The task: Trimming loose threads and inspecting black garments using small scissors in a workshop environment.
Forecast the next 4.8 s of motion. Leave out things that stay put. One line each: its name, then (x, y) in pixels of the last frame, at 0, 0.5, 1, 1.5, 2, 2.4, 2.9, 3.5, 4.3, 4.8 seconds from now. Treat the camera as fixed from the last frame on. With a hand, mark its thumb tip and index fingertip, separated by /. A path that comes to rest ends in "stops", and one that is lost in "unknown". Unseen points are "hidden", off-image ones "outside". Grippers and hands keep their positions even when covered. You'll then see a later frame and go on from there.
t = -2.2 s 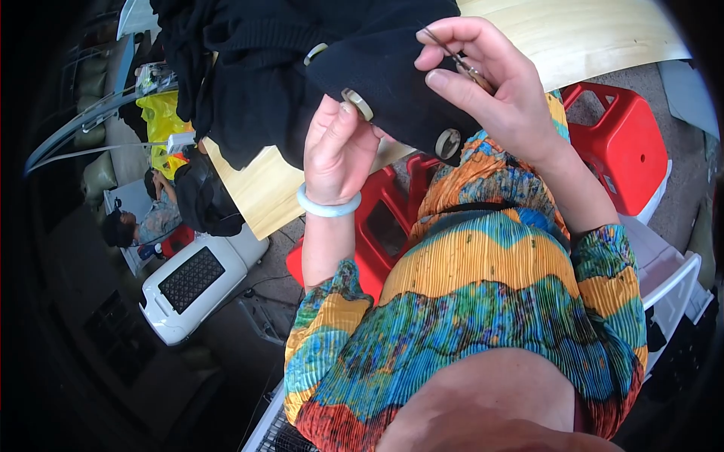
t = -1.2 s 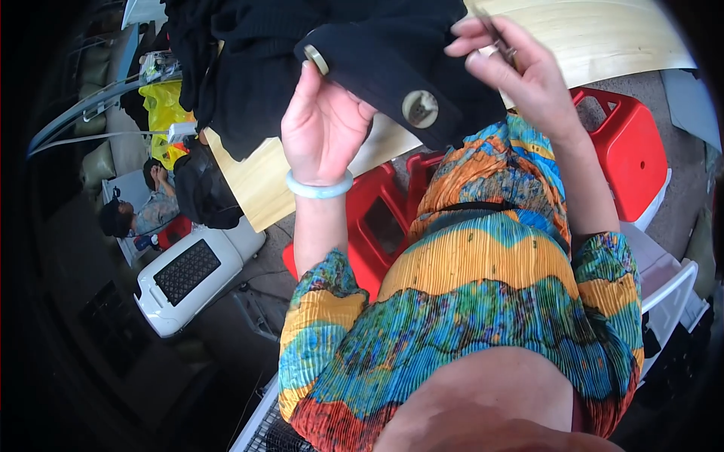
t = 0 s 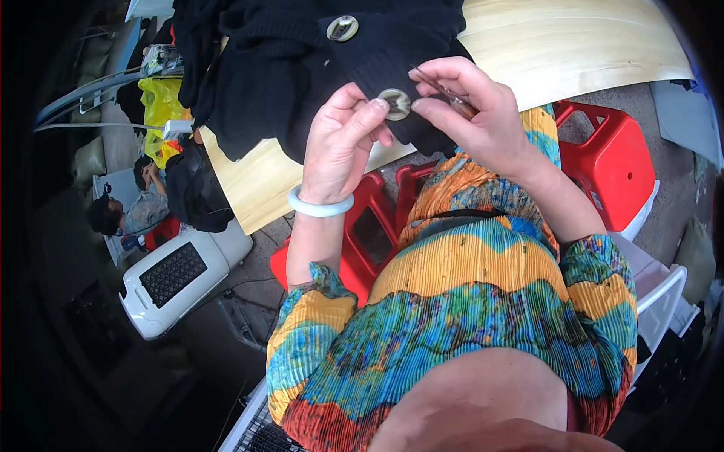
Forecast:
small thread snips: (449, 96) (424, 88) (453, 63) (508, 38) (458, 118) (459, 114) (460, 108) (466, 122) (473, 82) (481, 73)
black buttoned cardigan: (385, 54) (389, 49) (397, 57) (413, 65) (411, 62) (410, 62) (408, 63) (407, 57) (412, 50) (404, 60)
left hand: (377, 101)/(376, 92) (416, 115)/(409, 105) (411, 118)/(405, 101) (389, 123)/(388, 88) (386, 120)/(383, 83) (393, 125)/(389, 90) (389, 120)/(387, 87) (380, 97)/(401, 93) (390, 86)/(417, 94) (478, 178)/(459, 177)
right hand: (421, 107)/(421, 75) (412, 100)/(418, 71) (430, 76)/(430, 60) (507, 62)/(496, 43) (451, 134)/(456, 117) unknown

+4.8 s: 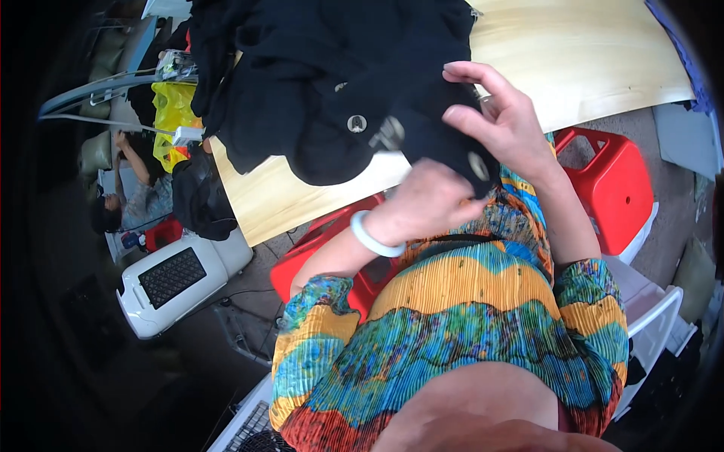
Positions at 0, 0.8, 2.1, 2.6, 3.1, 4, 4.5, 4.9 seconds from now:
small thread snips: (484, 104) (614, 119) hidden hidden (625, 47) (489, 37) (478, 106) (398, 191)
black buttoned cardigan: (413, 90) (497, 116) (622, 98) hidden hidden hidden hidden hidden
black buttoned cardigan: hidden hidden hidden outside outside (311, 8) (317, 38) (308, 41)
left hand: (476, 204)/(459, 201) (344, 65)/(337, 20) unknown
right hand: (447, 115)/(454, 71) (583, 134)/(580, 108) unknown

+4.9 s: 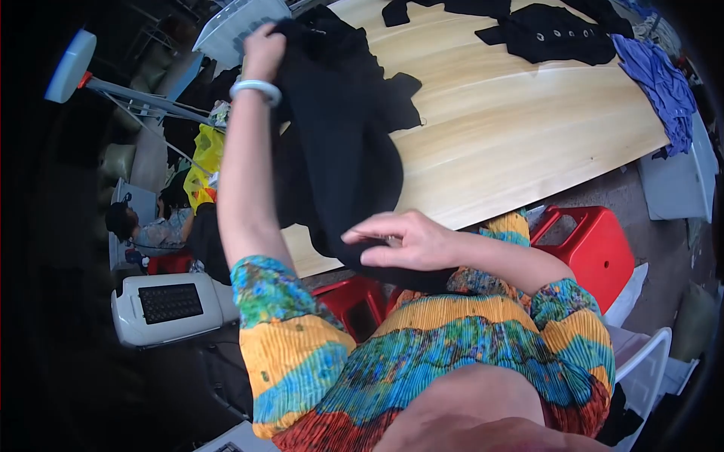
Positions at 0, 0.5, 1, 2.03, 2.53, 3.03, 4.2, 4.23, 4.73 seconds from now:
small thread snips: (387, 240) (480, 96) (454, 100) (465, 153) (488, 164) (458, 187) (436, 164) (438, 163) (444, 187)
black buttoned cardigan: (337, 130) (300, 143) (341, 129) (382, 145) (396, 155) (402, 157) (394, 158) stops
left hand: (276, 39)/(277, 29) (156, 47)/(167, 20) outside (390, 184)/(396, 160) (392, 175)/(402, 179) (406, 187)/(415, 186) (390, 189)/(397, 171) (387, 188)/(396, 171) (394, 190)/(400, 174)
right hand: (371, 261)/(355, 238) (447, 105)/(456, 72) (419, 117)/(422, 105) (452, 161)/(445, 156) (463, 169)/(464, 156) (439, 191)/(447, 182) (427, 182)/(426, 185) (428, 180)/(426, 182) (427, 192)/(433, 185)

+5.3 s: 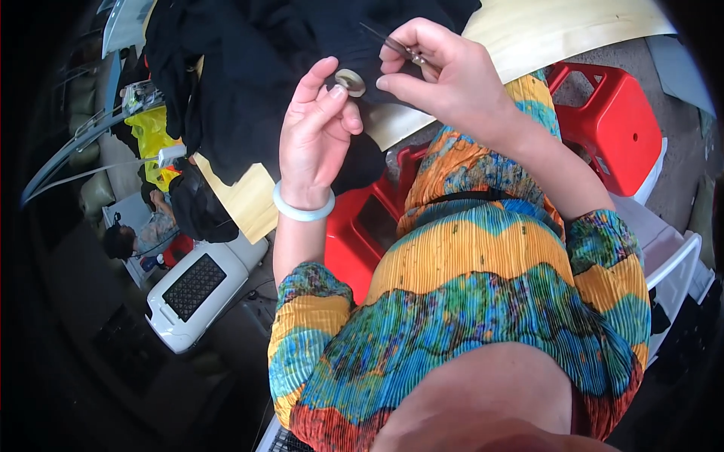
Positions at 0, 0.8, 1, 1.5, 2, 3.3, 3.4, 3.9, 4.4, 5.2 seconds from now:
small thread snips: (407, 53) (384, 31) (372, 27) (372, 81) (367, 69) (443, 34) (421, 57) (413, 103) (409, 97) outside
black buttoned cardigan: (334, 43) (325, 51) (319, 52) (317, 54) (315, 53) (333, 56) (334, 54) (336, 52) (336, 50) (336, 57)
left hand: (332, 91)/(331, 57) (368, 100)/(367, 81) (355, 88)/(354, 80) (311, 82)/(317, 74) (300, 88)/(306, 80) (335, 101)/(325, 75) (331, 101)/(320, 75) (334, 108)/(313, 75) (344, 106)/(328, 77) (312, 94)/(313, 75)
right hand: (389, 82)/(392, 59) (376, 72)/(368, 53) (365, 73)/(359, 55) (378, 92)/(384, 69) (372, 77)/(381, 63) (421, 47)/(421, 8) (419, 85)/(421, 56) (407, 116)/(410, 102) (403, 107)/(405, 96) outside

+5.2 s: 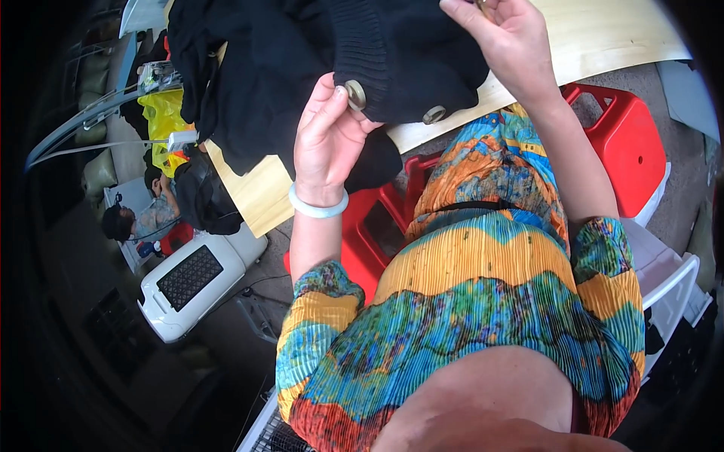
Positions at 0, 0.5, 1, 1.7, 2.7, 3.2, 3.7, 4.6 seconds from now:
small thread snips: (484, 8) (430, 42) (425, 2) (433, 41) (442, 93) (442, 89) (429, 56) (425, 69)
black buttoned cardigan: (368, 54) (352, 45) (331, 48) (368, 29) (389, 43) (390, 43) (379, 48) (373, 59)
left hand: (340, 88)/(343, 70) (270, 51)/(294, 28) (256, 67)/(276, 59) (341, 55)/(364, 51) (355, 78)/(363, 63) (364, 77)/(371, 64) (367, 77)/(380, 80) (370, 104)/(370, 104)
right hand: outside (403, 71)/(398, 27) (380, 32)/outside (412, 57)/(412, 25) (435, 107)/(440, 92) (431, 101)/(436, 87) (415, 81)/(417, 39) (414, 88)/(413, 53)

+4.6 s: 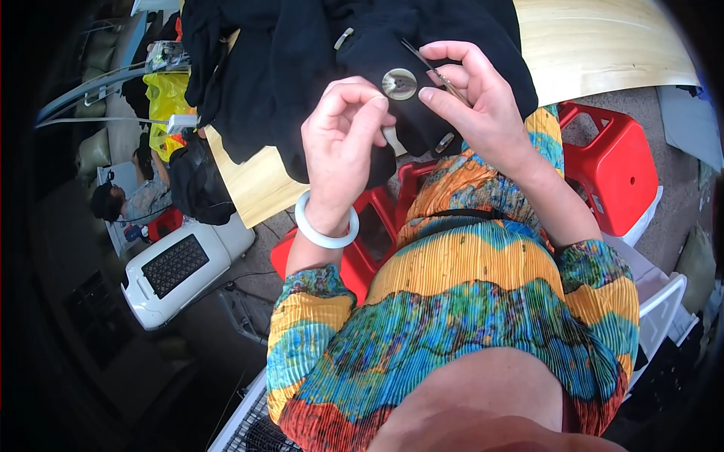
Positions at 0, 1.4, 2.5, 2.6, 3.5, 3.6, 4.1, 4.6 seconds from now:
small thread snips: (438, 75) (431, 108) (436, 13) (423, 5) (437, 58) (439, 55) (411, 40) (431, 38)
black buttoned cardigan: (390, 59) (395, 61) (388, 62) (379, 60) (371, 39) (371, 39) (365, 33) (379, 35)
left hand: (383, 101)/(383, 101) (376, 103)/(380, 102) (338, 106)/(345, 100) (404, 115)/(394, 93) (375, 71)/(373, 62) (382, 68)/(375, 59) (403, 67)/(395, 51) (376, 64)/(369, 50)
right hand: (426, 91)/(428, 58) (436, 123)/(439, 97) (403, 26)/(409, 5) (390, 17)/outside (411, 68)/(426, 22) (423, 72)/(429, 24) (396, 64)/(397, 26) (416, 58)/(419, 29)

